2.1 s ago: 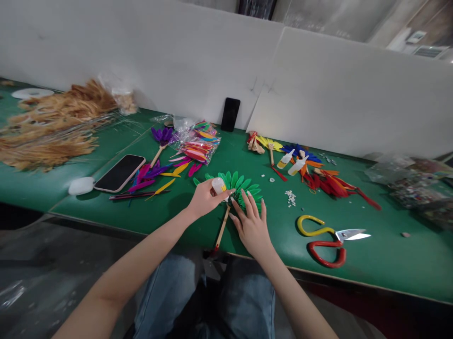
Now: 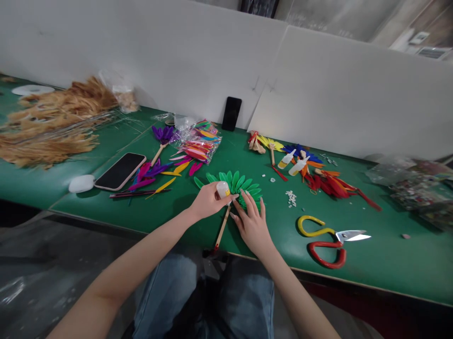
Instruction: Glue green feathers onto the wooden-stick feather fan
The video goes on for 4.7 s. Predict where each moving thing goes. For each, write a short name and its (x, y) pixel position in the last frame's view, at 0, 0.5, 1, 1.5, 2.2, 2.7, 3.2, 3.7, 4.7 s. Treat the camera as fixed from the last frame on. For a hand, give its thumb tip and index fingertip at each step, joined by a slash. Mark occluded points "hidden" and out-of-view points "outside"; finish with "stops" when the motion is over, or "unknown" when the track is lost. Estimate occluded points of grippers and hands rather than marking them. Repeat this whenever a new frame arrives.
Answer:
small white glue bottle with yellow label: (224, 190) (224, 192) (212, 181) (207, 178) (208, 178) (209, 178) (210, 179) (211, 177) (277, 175)
left hand: (235, 197)/(226, 198) (236, 199)/(228, 198) (225, 183)/(220, 188) (219, 178)/(218, 182) (219, 179)/(217, 184) (220, 179)/(217, 184) (222, 179)/(220, 184) (221, 177)/(220, 179) (188, 175)/(186, 174)
right hand: (235, 215)/(233, 200) (235, 215)/(233, 201) (237, 211)/(233, 200) (240, 200)/(233, 198) (241, 202)/(236, 200) (239, 196)/(238, 199) (237, 196)/(243, 204) (246, 190)/(242, 195) (276, 169)/(271, 174)

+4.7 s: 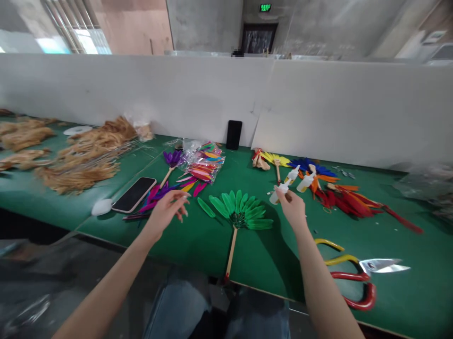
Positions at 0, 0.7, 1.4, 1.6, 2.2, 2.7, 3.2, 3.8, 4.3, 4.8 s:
left hand: (188, 199)/(187, 196) (139, 222)/(146, 215) (138, 215)/(144, 208) (161, 215)/(164, 207) (237, 220)/(241, 219) (239, 220)/(242, 220) (240, 220)/(241, 221) (239, 219)/(241, 219) (241, 220)/(243, 222) (239, 216)/(241, 221)
right hand: (276, 188)/(274, 193) (269, 198)/(282, 188) (321, 246)/(332, 237) (320, 263)/(321, 253) (255, 227)/(250, 212) (246, 234)/(244, 214) (245, 234)/(244, 215) unknown

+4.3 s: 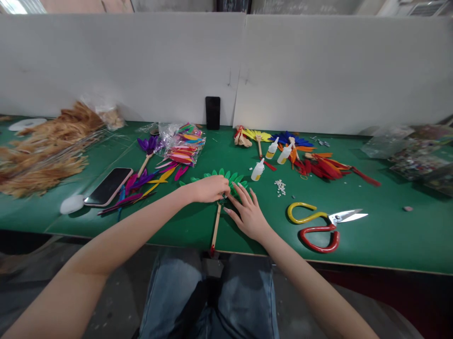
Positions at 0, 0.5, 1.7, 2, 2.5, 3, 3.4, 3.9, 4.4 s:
left hand: (223, 197)/(226, 199) (221, 194)/(223, 198) (224, 200)/(219, 206) (224, 201)/(220, 205) (224, 202)/(220, 205) (226, 203)/(220, 206) (226, 203)/(219, 203) stops

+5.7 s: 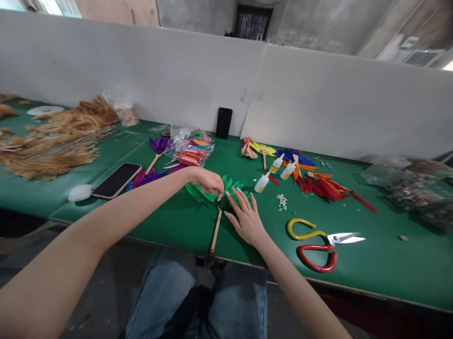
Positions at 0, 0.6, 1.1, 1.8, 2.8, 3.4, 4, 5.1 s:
single green feather: (193, 192) (193, 192) (193, 192) (193, 192) (188, 208) (204, 211) (198, 193) (203, 192)
left hand: (224, 195)/(219, 201) (212, 229)/(215, 241) (208, 246)/(208, 258) (216, 287)/(208, 301) (182, 208)/(180, 209) (203, 204)/(195, 210) (209, 192)/(206, 190) (214, 191)/(207, 187)
right hand: (228, 213)/(227, 195) (226, 225)/(224, 246) (208, 238)/(216, 258) (224, 276)/(226, 296) (281, 275)/(274, 271) (220, 214)/(215, 220) (230, 216)/(232, 201) (219, 223)/(218, 205)

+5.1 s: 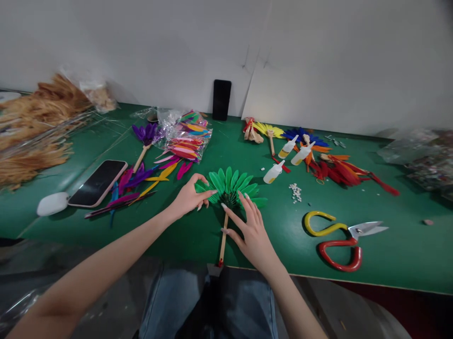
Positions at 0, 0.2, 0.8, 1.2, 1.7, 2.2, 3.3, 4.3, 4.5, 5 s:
left hand: (218, 190)/(208, 185) (216, 190)/(207, 185) (217, 190)/(207, 186) (217, 191)/(206, 185) (215, 194)/(203, 180) (213, 194)/(202, 179) (233, 233)/(233, 204) (233, 228)/(234, 199) (238, 243)/(245, 208) unknown

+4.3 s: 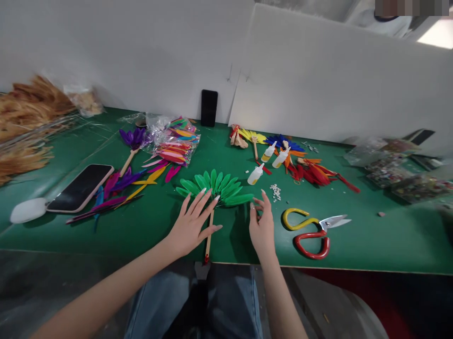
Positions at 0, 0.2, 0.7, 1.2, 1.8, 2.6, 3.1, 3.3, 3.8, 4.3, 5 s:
left hand: (218, 227)/(220, 199) (223, 239)/(229, 206) unknown
right hand: (253, 206)/(262, 191) (248, 203)/(256, 187) (247, 201)/(250, 186) (246, 202)/(249, 189) (253, 197)/(253, 191) (249, 200)/(250, 191) (252, 200)/(249, 192) (255, 197)/(252, 190) (254, 196)/(252, 190) (235, 178)/(234, 171) (231, 177)/(227, 174)

